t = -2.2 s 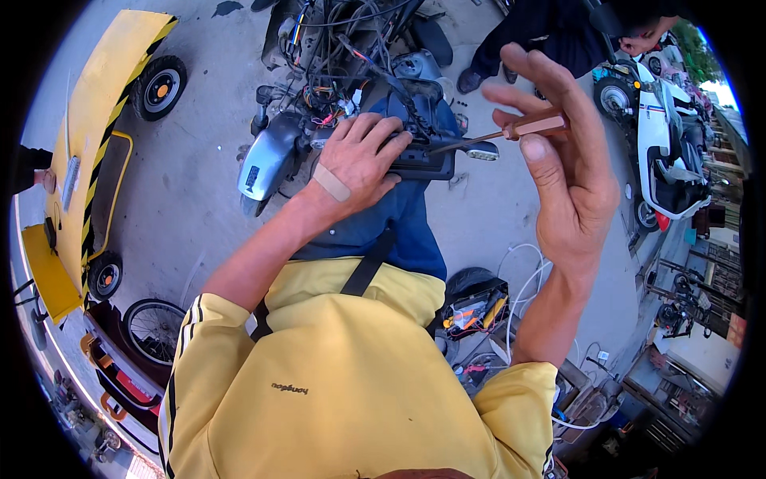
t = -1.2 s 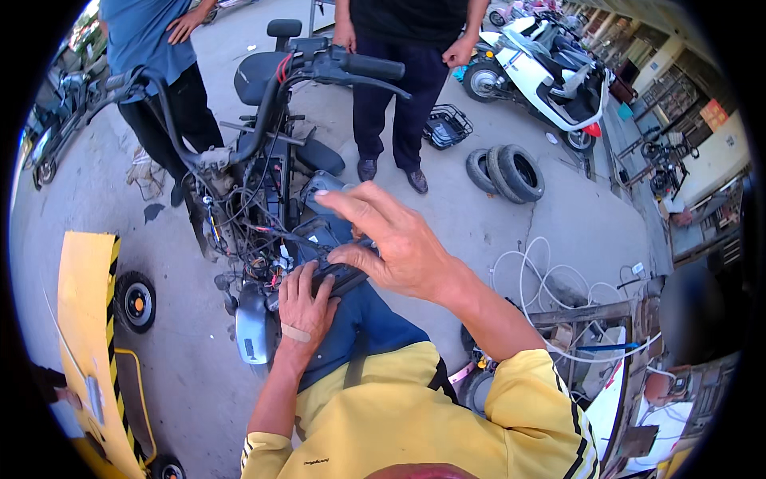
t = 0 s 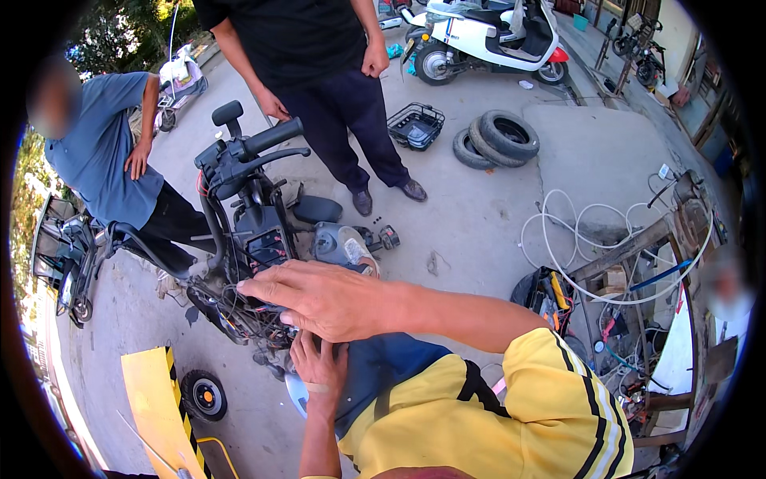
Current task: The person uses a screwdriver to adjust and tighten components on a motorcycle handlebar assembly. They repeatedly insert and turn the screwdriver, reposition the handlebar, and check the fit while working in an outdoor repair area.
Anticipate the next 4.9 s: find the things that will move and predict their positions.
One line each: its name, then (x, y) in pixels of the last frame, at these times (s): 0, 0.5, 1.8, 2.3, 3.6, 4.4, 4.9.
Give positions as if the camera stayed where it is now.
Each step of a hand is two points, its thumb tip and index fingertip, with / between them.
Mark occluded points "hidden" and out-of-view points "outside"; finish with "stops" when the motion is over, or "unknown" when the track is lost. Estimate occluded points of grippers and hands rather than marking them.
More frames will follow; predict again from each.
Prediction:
red-handled screwdriver: hidden hidden hidden hidden (275, 307) (291, 309) (288, 311)
black headlight unit with LED turn signals: (321, 339) (321, 340) (321, 341) (322, 338) (329, 328) (341, 321) (343, 321)
right hand: (281, 319)/(244, 290) (285, 325)/(244, 304) (288, 314)/(250, 295) (287, 314)/(258, 294) (288, 299)/(257, 280) (287, 296)/(256, 277) (282, 297)/(251, 280)

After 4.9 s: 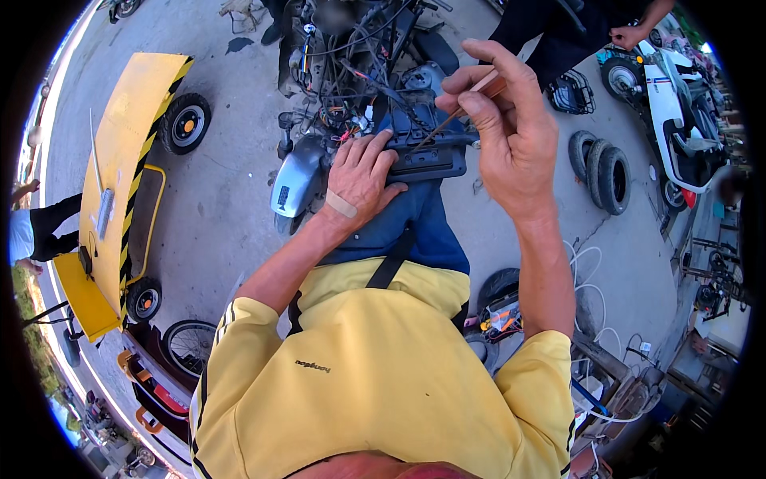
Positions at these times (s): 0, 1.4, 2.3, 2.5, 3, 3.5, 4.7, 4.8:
red-handled screwdriver: (460, 111) (428, 95) (505, 121) (505, 121) (471, 123) (482, 131) (461, 207) (462, 207)
left hand: (400, 189)/(392, 155) (395, 189)/(392, 158) (398, 190)/(413, 157) unknown
right hand: (466, 92)/(462, 45) (425, 95)/(408, 61) (521, 105)/(534, 63) (518, 106)/(531, 64) (471, 120)/(439, 92) (491, 103)/(489, 76) (442, 157)/(450, 152) (442, 156)/(449, 152)

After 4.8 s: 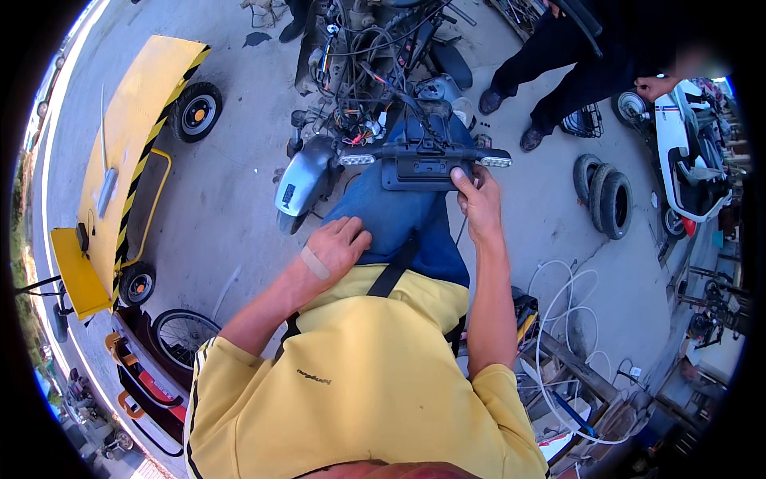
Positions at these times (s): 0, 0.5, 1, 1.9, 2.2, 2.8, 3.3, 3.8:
red-handled screwdriver: (467, 220) (476, 209) (519, 152) (494, 70) (485, 47) (489, 46) (501, 39) (505, 31)
black headlight unit with LED turn signals: (425, 166) (438, 161) (458, 84) outside outside outside outside outside
left hand: (361, 249)/(362, 243) (344, 218)/(344, 211) (456, 155)/(405, 84) outside (397, 13)/(386, 18) (382, 10)/(376, 18) (405, 12)/(402, 20) (425, 16)/(401, 29)
right hand: (452, 168)/(459, 164) (470, 155)/(477, 148) (482, 47)/(497, 54) (402, 6)/outside outside outside outside outside

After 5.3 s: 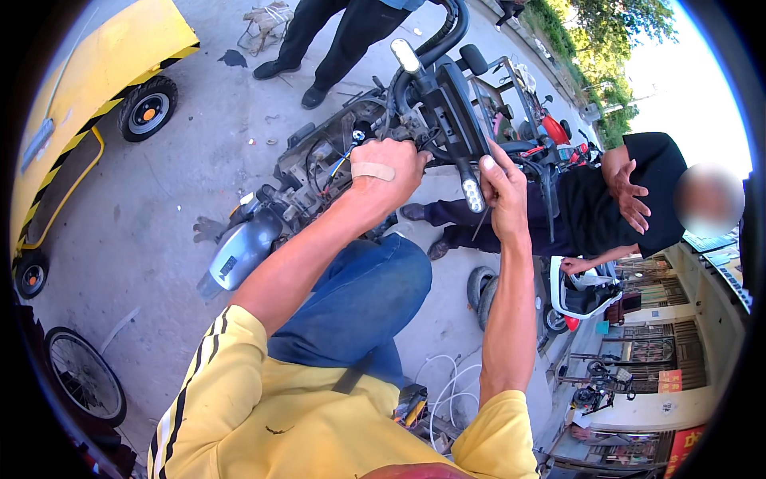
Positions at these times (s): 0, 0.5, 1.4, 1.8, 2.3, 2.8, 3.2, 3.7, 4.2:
black headlight unit with LED turn signals: (456, 115) (441, 123) (439, 124) (431, 123) (431, 123) (434, 126) (431, 121) stops
left hand: (427, 155)/(404, 164) (426, 156)/(404, 160) (422, 153)/(399, 161) (422, 153)/(399, 158) (399, 90)/(383, 93) (421, 80)/(406, 115) (420, 77)/(400, 112) (414, 80)/(406, 117) (418, 79)/(411, 117)
right hand: (481, 158)/(478, 139) (466, 166)/(469, 141) (462, 174)/(466, 142) (456, 167)/(460, 137) (455, 166)/(459, 136) (453, 172)/(459, 137) (451, 146)/(459, 128) (448, 147)/(456, 124) (449, 148)/(449, 133)

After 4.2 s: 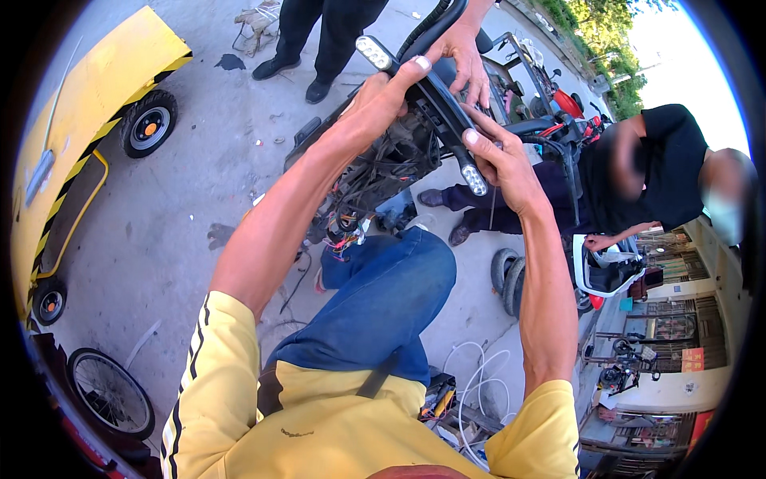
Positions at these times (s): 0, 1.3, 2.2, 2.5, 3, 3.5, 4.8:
black headlight unit with LED turn signals: (438, 108) (435, 106) (432, 105) (427, 102) (435, 100) (465, 85) (454, 94)
left hand: (421, 60)/(419, 102) (411, 66)/(424, 92) (439, 155)/(419, 148) (443, 158)/(421, 155) (434, 150)/(419, 154) (426, 124)/(411, 134) (409, 127)/(389, 129)
right hand: (463, 133)/(462, 116) (458, 139)/(465, 114) (456, 133)/(460, 111) (456, 128)/(457, 107) (463, 121)/(461, 108) (497, 107)/(482, 99) (477, 118)/(470, 106)

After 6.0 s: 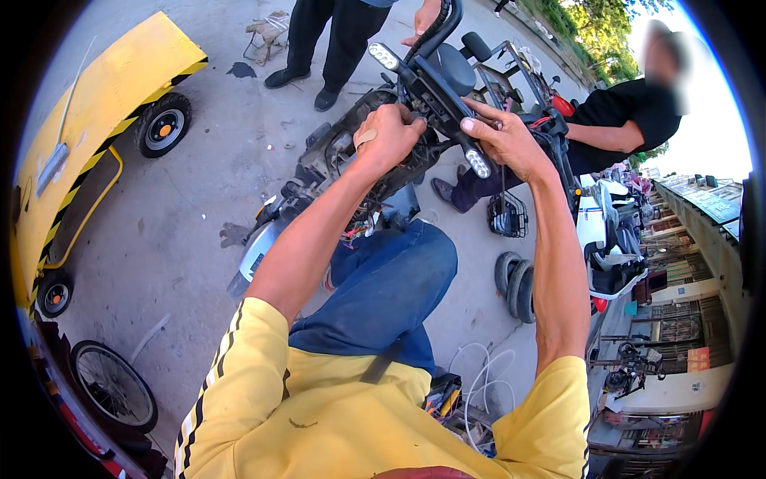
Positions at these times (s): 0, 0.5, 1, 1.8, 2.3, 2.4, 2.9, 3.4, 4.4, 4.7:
red-handled screwdriver: (503, 170) (506, 171) (499, 175) (502, 172) (503, 178) (501, 177) (501, 177) (497, 179) (484, 182) (482, 183)
left hand: (422, 122)/(408, 127) (422, 122)/(409, 126) (422, 123)/(408, 123) (421, 119)/(399, 101) (421, 77)/(415, 91) (419, 71)/(411, 89) (412, 70)/(408, 87) (412, 70)/(411, 90) (409, 77)/(410, 93) (411, 77)/(410, 93)

